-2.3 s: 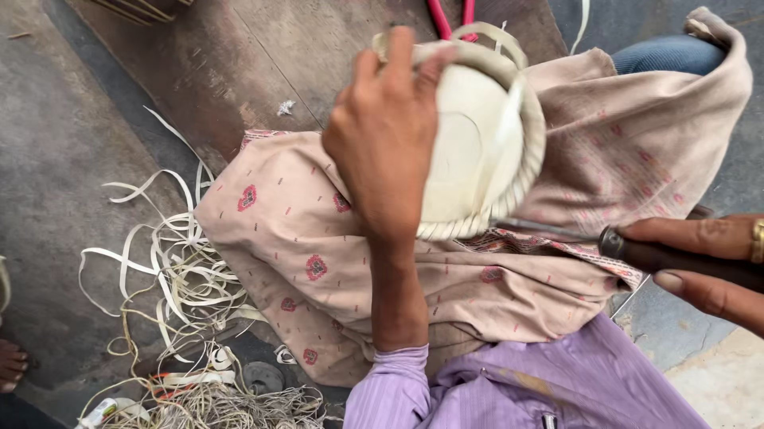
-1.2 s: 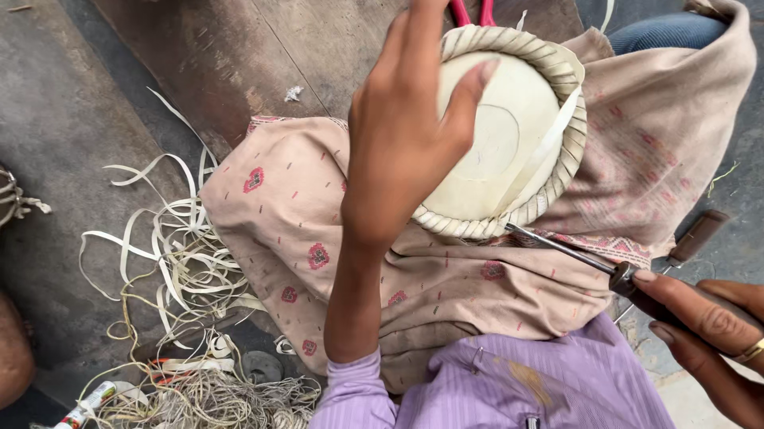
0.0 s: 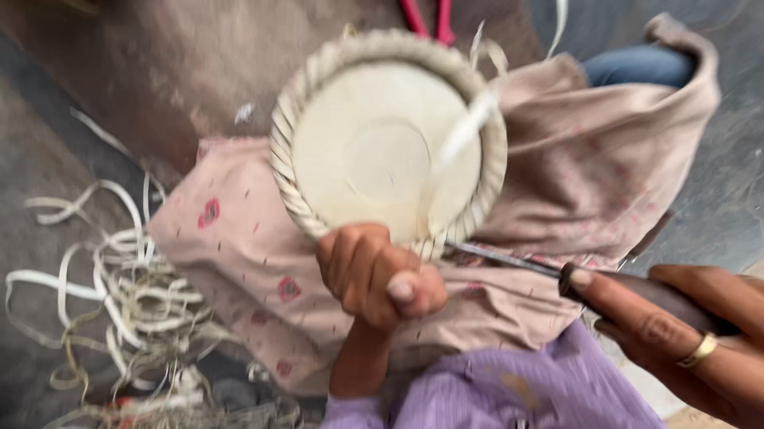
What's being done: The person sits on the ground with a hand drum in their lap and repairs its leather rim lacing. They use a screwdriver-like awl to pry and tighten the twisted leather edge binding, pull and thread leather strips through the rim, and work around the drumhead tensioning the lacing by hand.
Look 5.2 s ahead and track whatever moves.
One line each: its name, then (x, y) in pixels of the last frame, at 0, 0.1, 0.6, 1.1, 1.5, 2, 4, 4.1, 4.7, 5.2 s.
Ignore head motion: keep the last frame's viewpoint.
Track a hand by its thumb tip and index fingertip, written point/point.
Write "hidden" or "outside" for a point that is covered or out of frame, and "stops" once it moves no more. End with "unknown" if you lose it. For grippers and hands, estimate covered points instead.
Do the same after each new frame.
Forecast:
hand drum with cream head and braided rim: (389, 153) (368, 153) (391, 151) (439, 161) (442, 149) (442, 159) (450, 144) stops
awl with thick dark wooden handle: (585, 286) (579, 300) (589, 324) (599, 336) (560, 314) (538, 292) (526, 275) (532, 273) (555, 300) (526, 297)
long cream leather lacing strip: (475, 119) (475, 119) (475, 119) (475, 119) (475, 119) (475, 119) (185, 239) (224, 263) (284, 231) (307, 256)
left hand: (400, 265)/(406, 266) (386, 262)/(392, 266) (395, 277)/(398, 275) (452, 289)/(448, 280) (485, 282)/(475, 266) (483, 293)/(463, 277) outside (284, 327)/(280, 308) (416, 292)/(426, 266) (463, 361)/(478, 337)
right hand: (615, 325)/(589, 287) (605, 328)/(593, 299) (602, 340)/(602, 305) (642, 375)/(627, 321) (583, 348)/(596, 306) (536, 320)/(556, 295) (546, 308)/(532, 259) (548, 307)/(547, 265) (563, 338)/(566, 258) (545, 354)/(534, 341)

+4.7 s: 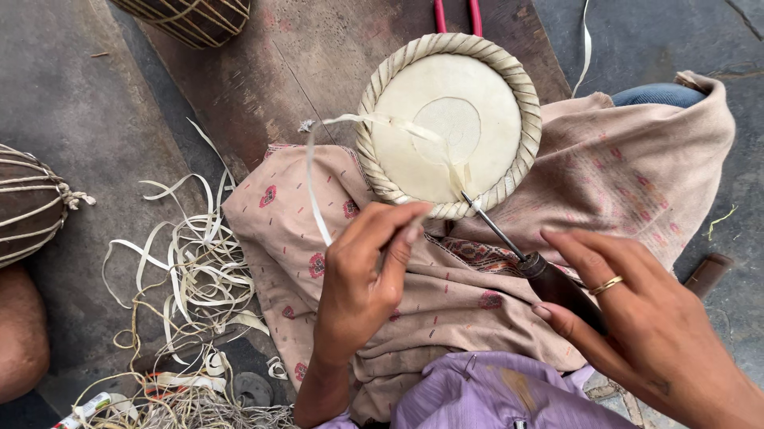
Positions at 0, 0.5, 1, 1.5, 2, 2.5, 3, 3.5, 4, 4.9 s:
awl with thick dark wooden handle: (537, 269) (497, 243) (497, 243) (534, 270) (522, 274) (521, 273) (522, 274) (523, 274) (522, 275) (529, 279)
long cream leather lacing strip: (310, 167) (323, 189) (325, 237) (289, 170) (303, 147) (298, 136) (305, 136) (324, 127) (337, 108) (339, 118)
left hand: (406, 236)/(416, 213) (441, 304)/(456, 283) (451, 244)/(454, 225) (444, 220)/(448, 199) (450, 223)/(441, 202) (446, 215)/(457, 184) (455, 207)/(463, 192) (439, 231)/(450, 207) (450, 217)/(449, 209) (445, 244)/(406, 229)
right hand: (544, 308)/(545, 227) (512, 298)/(501, 282) (522, 286)/(510, 225) (550, 311)/(548, 259) (537, 323)/(535, 270) (532, 320)/(533, 268) (530, 319)/(534, 268) (533, 319)/(531, 268) (535, 322)/(535, 271) (512, 296)/(495, 273)

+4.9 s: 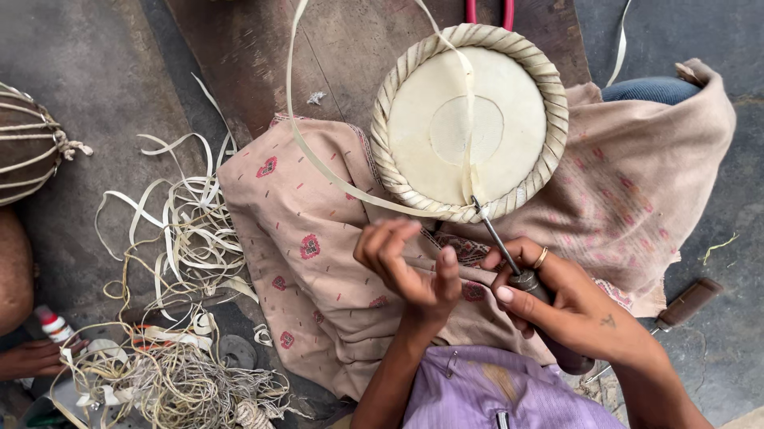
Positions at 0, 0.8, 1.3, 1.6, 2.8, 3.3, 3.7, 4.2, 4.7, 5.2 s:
hand drum with cream head and braided rim: (469, 124) (385, 91) (410, 142) (461, 132) (474, 128) (476, 120) (473, 120) (481, 132) stops
awl with thick dark wooden handle: (525, 284) (737, 341) hidden hidden hidden hidden hidden hidden hidden hidden
long cream leather lacing strip: (290, 83) (290, 83) (290, 83) (487, 81) (528, 98) (490, 235) (550, 252) (521, 258) (488, 231) (487, 233)
left hand: (448, 242)/(410, 221) (325, 121)/(356, 148) (376, 214)/(390, 202) (463, 182)/(451, 175) (485, 205)/(488, 165) (496, 169)/(482, 146) (472, 176)/(457, 139) (515, 184)/(487, 154) (438, 171)/(432, 165) (458, 194)/(454, 186)
right hand: (505, 297)/(491, 273) (688, 312)/(712, 320) (621, 251)/(618, 249) (551, 250)/(558, 243) (499, 226)/(508, 226) (517, 275)/(531, 268) (642, 342)/(652, 332) (562, 250)/(561, 234) (504, 238)/(506, 234) (502, 238)/(503, 236)

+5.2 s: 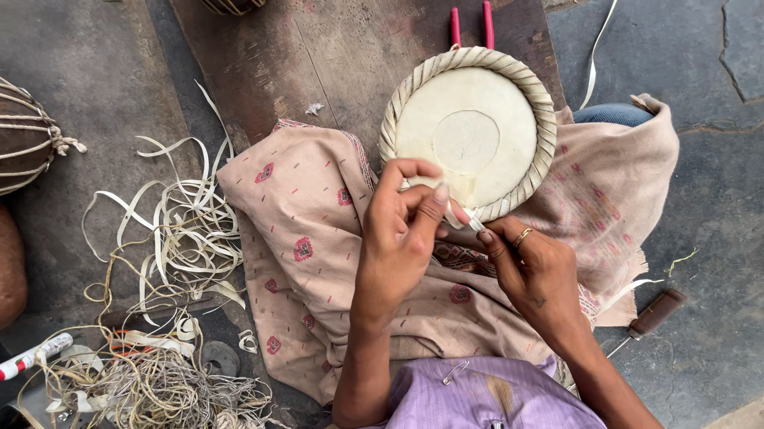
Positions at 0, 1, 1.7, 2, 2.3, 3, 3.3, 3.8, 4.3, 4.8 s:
hand drum with cream head and braided rim: (468, 135) (468, 135) (481, 143) (472, 135) (475, 139) (464, 152) (457, 173) (452, 172) (450, 174) (449, 179)
long cream leather lacing strip: (473, 222) (480, 221) (528, 291) (483, 233) (482, 233) (480, 272) (481, 295) (493, 308) (493, 308) (503, 319)
left hand: (447, 187)/(443, 180) (478, 206)/(479, 235) (440, 191)/(452, 193) (448, 209)/(454, 205) (445, 200)/(450, 202) (450, 225)/(448, 217) (467, 249)/(459, 217) (455, 242)/(452, 211) (448, 239)/(451, 222) (474, 254)/(465, 259)
right hand: (486, 233)/(487, 232) (489, 237)/(488, 237) (571, 338)/(575, 339) (518, 261)/(512, 253) (501, 253)/(497, 275) (492, 296)/(491, 319) (486, 298)/(480, 305) (485, 251)/(493, 228) (483, 250)/(493, 234) (476, 256)/(486, 243)

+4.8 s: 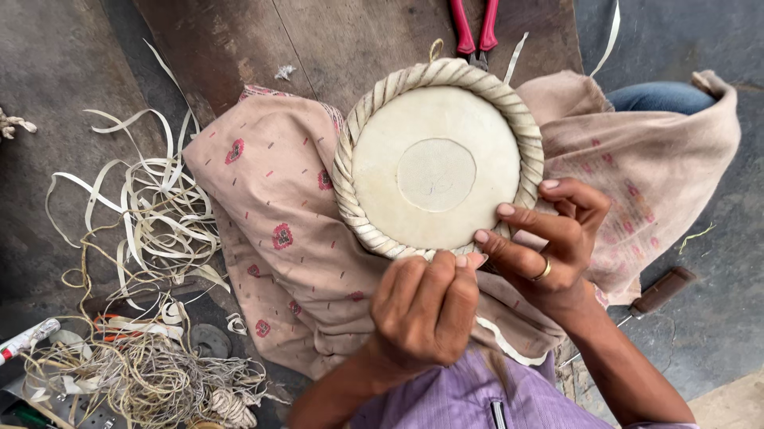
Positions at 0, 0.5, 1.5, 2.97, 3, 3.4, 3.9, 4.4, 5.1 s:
long cream leather lacing strip: (497, 334) (488, 322) (455, 256) (402, 85) (379, 111) (391, 140) (310, 148) (324, 128) (288, 104)
left hand: (465, 261)/(453, 267) (465, 296)/(459, 293) (451, 269)/(458, 268) (236, 159)/(272, 156) (236, 171)/(265, 166) (462, 261)/(456, 250) (452, 252)/(448, 242) (443, 235)/(441, 227) (443, 250)/(445, 243)
right hand: (469, 253)/(480, 242) (480, 261)/(496, 229) (480, 272)/(477, 276) (655, 288)/(670, 274) (661, 284)/(680, 273) (699, 263)/(734, 253) (596, 268)/(632, 251) (558, 262)/(570, 259) (655, 423)/(685, 383)

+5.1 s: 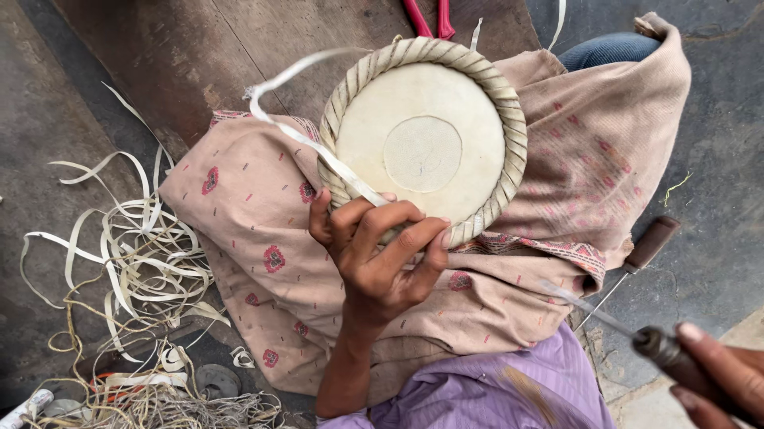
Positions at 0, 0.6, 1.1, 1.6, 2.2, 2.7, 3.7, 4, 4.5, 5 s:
hand drum with cream head and braided rim: (423, 145) (428, 145) (432, 144) (430, 145) (433, 123) (434, 136) (433, 146) (440, 144) (435, 151) (421, 149)
awl with thick dark wooden handle: (654, 346) (593, 296) (599, 309) (591, 314) (550, 290) (528, 277) (526, 274) (544, 304) (580, 322) (566, 318)
long cream leather lacing strip: (260, 113) (266, 135) (285, 161) (284, 165) (296, 176) (407, 230) stops
left hand: (440, 233)/(440, 226) (453, 252)/(442, 229) (461, 255)/(442, 240) (459, 255)/(442, 238) (485, 227)/(468, 212) (384, 136)/(353, 106) (490, 65)/(447, 31) (503, 56)/(457, 11) (484, 71)/(439, 42) (464, 69)/(411, 44)
right hand: (679, 372)/(699, 326) (667, 355)/(599, 321) (665, 362)/(593, 329) (661, 371)/(586, 339) (546, 303)/(559, 297) (532, 292)/(545, 290) (518, 276)/(536, 284) (528, 327)/(560, 297) (591, 364)/(587, 329) (571, 350)/(577, 317)

